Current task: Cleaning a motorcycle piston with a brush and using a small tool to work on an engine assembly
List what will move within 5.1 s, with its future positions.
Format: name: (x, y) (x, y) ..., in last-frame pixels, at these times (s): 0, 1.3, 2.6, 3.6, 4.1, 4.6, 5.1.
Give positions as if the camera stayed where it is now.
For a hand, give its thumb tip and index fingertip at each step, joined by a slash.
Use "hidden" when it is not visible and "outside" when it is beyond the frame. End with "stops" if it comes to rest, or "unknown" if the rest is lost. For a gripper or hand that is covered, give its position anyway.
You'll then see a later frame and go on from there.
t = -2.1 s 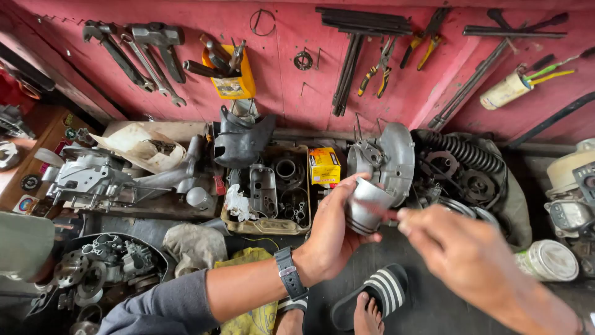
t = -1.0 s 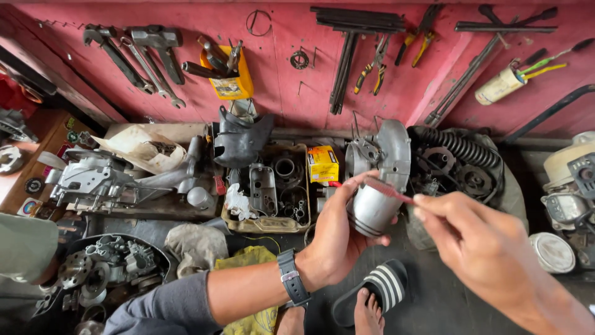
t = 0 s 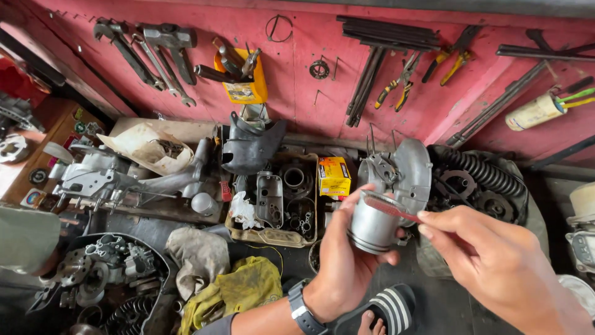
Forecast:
silver motorcycle piston: (375, 223) (377, 234) (357, 206) (383, 223) (385, 230) (391, 237) (386, 247)
red toothbrush: (416, 220) (416, 239) (382, 222) (419, 233) (420, 263) (429, 266) (438, 268)
left hand: (354, 204)/(377, 188) (355, 216)/(376, 195) (338, 188)/(359, 175) (360, 206)/(382, 189) (364, 213)/(385, 195) (368, 217)/(391, 200) (367, 227)/(387, 208)
right hand: (430, 234)/(428, 222) (432, 258)/(430, 250) (390, 234)/(387, 227) (425, 243)/(421, 235) (424, 271)/(420, 264) (434, 276)/(432, 269) (443, 280)/(441, 269)

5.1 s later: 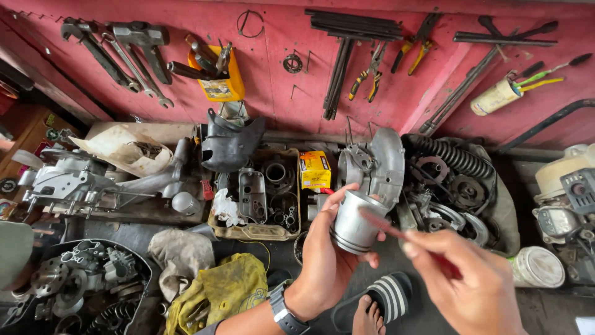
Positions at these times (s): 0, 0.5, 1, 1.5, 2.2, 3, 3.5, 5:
red toothbrush: (405, 238) (406, 245) (382, 248) (382, 238) (388, 249) (396, 238) (401, 238) (389, 248)
left hand: (338, 206)/(358, 188) (333, 217)/(354, 197) (328, 209)/(348, 188) (332, 199)/(352, 184) (334, 205)/(355, 187) (335, 207)/(345, 182) (332, 214)/(349, 183) (333, 212)/(349, 188)
right hand: (411, 249)/(408, 238) (409, 257)/(411, 246) (386, 262)/(385, 248) (384, 250)/(384, 238) (393, 262)/(394, 253) (399, 251)/(399, 242) (405, 249)/(406, 240) (394, 261)/(394, 252)

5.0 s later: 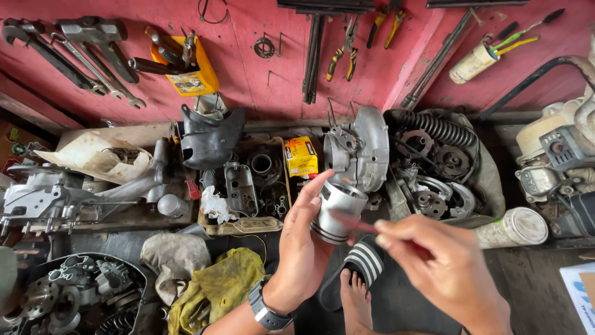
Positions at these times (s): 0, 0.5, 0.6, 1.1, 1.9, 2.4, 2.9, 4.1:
red toothbrush: (377, 231) (378, 234) (371, 242) (371, 241) (384, 233) (383, 229) stops

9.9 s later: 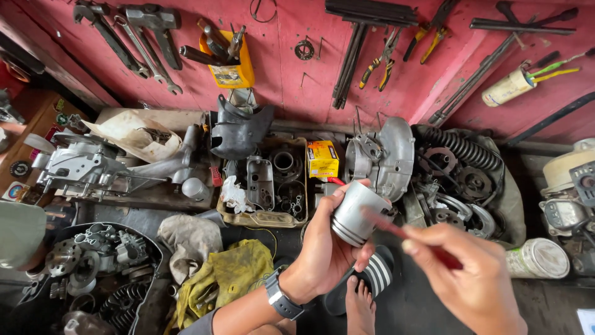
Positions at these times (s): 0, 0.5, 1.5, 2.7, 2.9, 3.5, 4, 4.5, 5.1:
red toothbrush: (407, 235) (410, 232) (392, 250) (395, 246) (395, 244) (396, 245) (393, 247) (395, 249) (406, 237)
right hand: (409, 247)/(407, 238) (412, 243)/(413, 236) (396, 260)/(390, 250) (399, 258)/(396, 246) (400, 256)/(398, 244) (399, 256)/(395, 244) (396, 257)/(391, 245) (397, 258)/(391, 246) (406, 246)/(408, 238)

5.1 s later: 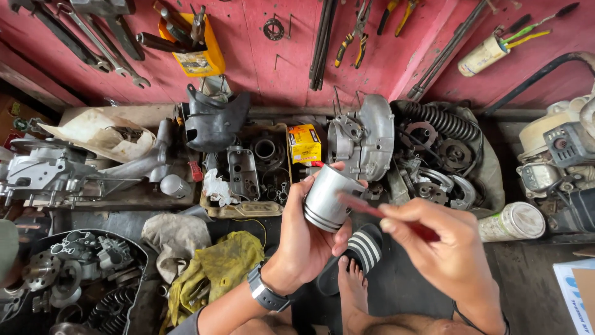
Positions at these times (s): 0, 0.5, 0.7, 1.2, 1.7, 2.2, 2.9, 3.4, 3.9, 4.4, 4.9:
silver motorcycle piston: (332, 199) (333, 200) (335, 199) (336, 199) (341, 200) (343, 196) (345, 196) (347, 194) (347, 195) (342, 202) (339, 206)
red toothbrush: (386, 216) (385, 218) (391, 213) (391, 213) (399, 209) (396, 212) (395, 211) (404, 207) (402, 207) (394, 219) (393, 225)
left hand: (314, 179)/(347, 169) (316, 180)/(347, 167) (317, 181)/(346, 168) (315, 180)/(343, 165) (325, 185)/(341, 161) (330, 182)/(340, 156) (330, 182)/(342, 158) (334, 185)/(343, 158) (331, 187)/(341, 160) (324, 187)/(344, 164) (322, 187)/(345, 169)
right hand: (385, 225)/(387, 217) (385, 229)/(386, 220) (391, 221)/(392, 213) (390, 222)/(391, 214) (399, 218)/(400, 213) (397, 224)/(395, 214) (396, 222)/(395, 214) (405, 215)/(404, 208) (403, 216)/(403, 209) (396, 229)/(397, 220) (393, 233)/(394, 228)

